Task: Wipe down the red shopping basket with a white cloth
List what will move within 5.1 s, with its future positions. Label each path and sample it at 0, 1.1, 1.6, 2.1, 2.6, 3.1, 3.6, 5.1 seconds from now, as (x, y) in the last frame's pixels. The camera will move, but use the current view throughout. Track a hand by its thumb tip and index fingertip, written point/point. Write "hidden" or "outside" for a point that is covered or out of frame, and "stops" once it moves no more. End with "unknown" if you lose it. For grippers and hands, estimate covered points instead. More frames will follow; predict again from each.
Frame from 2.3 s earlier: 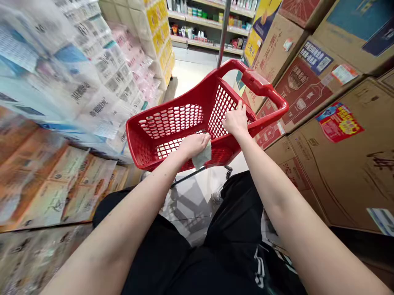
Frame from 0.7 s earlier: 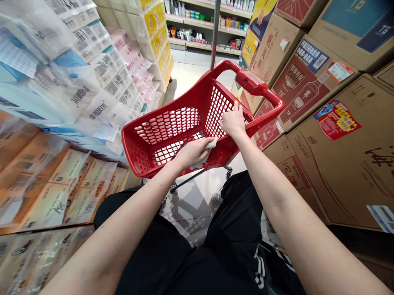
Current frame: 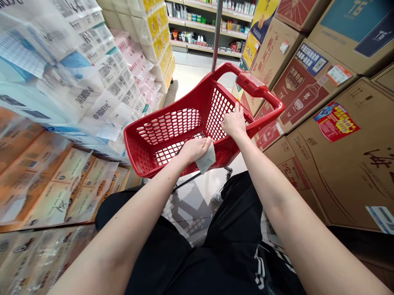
white cloth: (206, 158) (193, 162) (195, 162) (195, 160) (204, 157) (207, 160) (206, 155) (209, 152)
left hand: (212, 140)/(207, 148) (199, 152)/(195, 155) (201, 146)/(194, 155) (200, 147)/(192, 153) (210, 149)/(203, 154) (214, 147)/(207, 154) (210, 147)/(203, 151) (203, 158)/(203, 159)
right hand: (224, 121)/(227, 122) (224, 117)/(226, 119) (222, 120)/(225, 121) (218, 122)/(219, 125) (225, 122)/(226, 124) stops

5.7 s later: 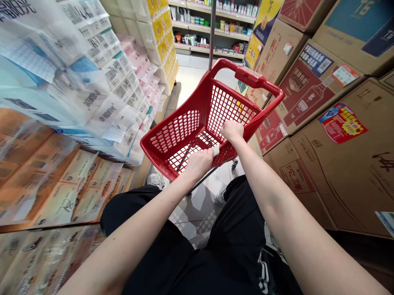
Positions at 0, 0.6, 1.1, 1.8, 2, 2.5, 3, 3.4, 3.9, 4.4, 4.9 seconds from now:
red shopping basket cart: (204, 127) (205, 127) (205, 126) (205, 127) (205, 127) (209, 125) (215, 125) stops
white cloth: (215, 151) (207, 157) (216, 150) (199, 161) (202, 162) (209, 169) (219, 169) (216, 176) (219, 160) stops
left hand: (208, 155)/(208, 157) (200, 162)/(200, 164) (210, 155)/(211, 154) (192, 170)/(193, 168) (197, 168)/(196, 166) (214, 161)/(209, 162) (222, 160)/(218, 161) (221, 157)/(214, 164) (220, 169)/(217, 164) (215, 168)/(216, 166) (213, 170)/(217, 164)
right hand: (225, 126)/(225, 129) (225, 128)/(226, 129) (226, 127)/(227, 128) (225, 127)/(226, 129) (226, 128)/(227, 129) (231, 127)/(233, 129) (237, 129)/(237, 132) stops

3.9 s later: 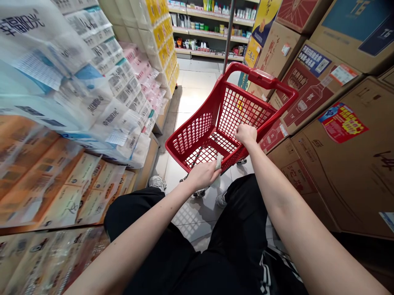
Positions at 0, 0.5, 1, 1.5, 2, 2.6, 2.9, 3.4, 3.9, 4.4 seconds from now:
red shopping basket cart: (217, 127) (217, 127) (217, 127) (213, 126) (212, 126) (208, 124) stops
white cloth: (219, 162) (221, 161) (221, 163) (208, 167) (213, 166) (204, 171) (205, 168) (208, 160) (211, 158) (215, 159)
left hand: (220, 170)/(217, 166) (215, 170)/(216, 167) (213, 172)/(216, 166) (200, 172)/(201, 172) (205, 171)/(206, 171) (208, 164)/(205, 164) (208, 167)/(205, 165) (210, 159)/(213, 149) (207, 166)/(206, 164) (208, 167)/(212, 155)
right hand: (238, 131)/(239, 133) (237, 130)/(238, 132) (237, 129)/(238, 131) (232, 124)/(233, 129) (226, 133)/(225, 134) (218, 135)/(221, 136) stops

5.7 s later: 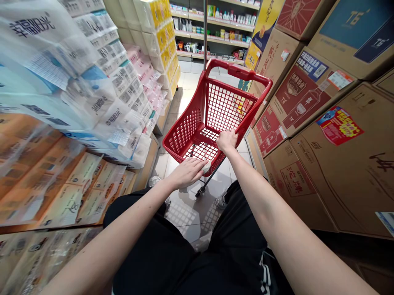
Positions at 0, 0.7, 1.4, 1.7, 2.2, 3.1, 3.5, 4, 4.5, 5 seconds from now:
white cloth: (206, 167) (206, 167) (190, 162) (193, 163) (202, 161) (216, 158) (210, 158) (221, 159) (195, 155) (202, 158)
left hand: (203, 172)/(209, 163) (201, 169)/(203, 167) (185, 162)/(187, 161) (187, 162)/(189, 163) (195, 161)/(196, 161) (211, 160)/(215, 155) (202, 159)/(203, 158) (216, 160)/(216, 160) (187, 156)/(189, 155) (195, 157)/(196, 158)
right hand: (221, 136)/(220, 138) (220, 137)/(219, 138) (221, 140)/(220, 139) (222, 138)/(222, 139) (226, 135)/(224, 136) (226, 136)/(223, 137) (226, 138)/(222, 138) (226, 137)/(222, 138) (225, 137)/(220, 138) (232, 137)/(227, 139)

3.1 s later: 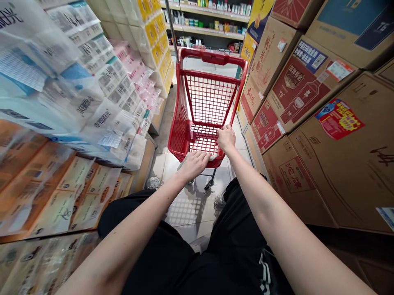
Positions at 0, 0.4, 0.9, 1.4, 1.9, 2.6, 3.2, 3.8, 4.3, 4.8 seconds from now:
red shopping basket cart: (204, 119) (204, 119) (204, 118) (204, 119) (206, 118) (203, 117) (196, 116) (190, 118) (193, 118) (198, 118)
white cloth: (212, 157) (205, 158) (217, 158) (190, 155) (197, 158) (212, 155) (208, 156) (204, 159) (211, 157) (205, 157)
left hand: (206, 160)/(210, 155) (197, 159)/(198, 158) (212, 160)/(211, 160) (181, 157)/(184, 155) (190, 158)/(191, 158) (206, 156)/(204, 157) (203, 161)/(200, 160) (195, 161)/(195, 164) (202, 160)/(202, 160) (193, 160)/(200, 156)
right hand: (222, 135)/(218, 136) (221, 136)/(217, 137) (222, 135)/(217, 137) (221, 136)/(216, 137) (227, 135)/(223, 137) (222, 141)/(223, 144) (216, 139)/(218, 143) (213, 142)/(214, 147) (216, 145)/(217, 147) (220, 142)/(221, 145)

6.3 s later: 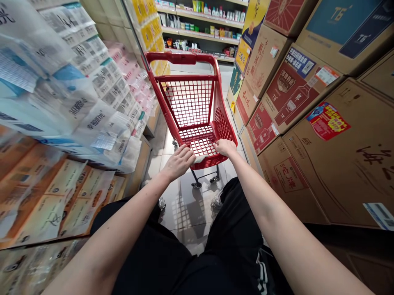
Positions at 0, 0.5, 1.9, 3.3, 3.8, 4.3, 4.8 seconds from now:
red shopping basket cart: (196, 120) (197, 120) (197, 120) (184, 122) stops
white cloth: (199, 159) (209, 159) (221, 159) (204, 153) (214, 159) (198, 151) (217, 163)
left hand: (192, 159)/(196, 159) (204, 158)/(204, 160) (216, 160)/(215, 161) (199, 153)/(199, 150) (206, 157)/(208, 156) (195, 151)/(194, 150) (212, 161)/(213, 161)
right hand: (216, 145)/(217, 148) (222, 143)/(224, 146) (230, 140)/(230, 144) (229, 141)/(231, 130) (231, 140)/(230, 133) (231, 141)/(231, 135) (232, 142)/(231, 136)

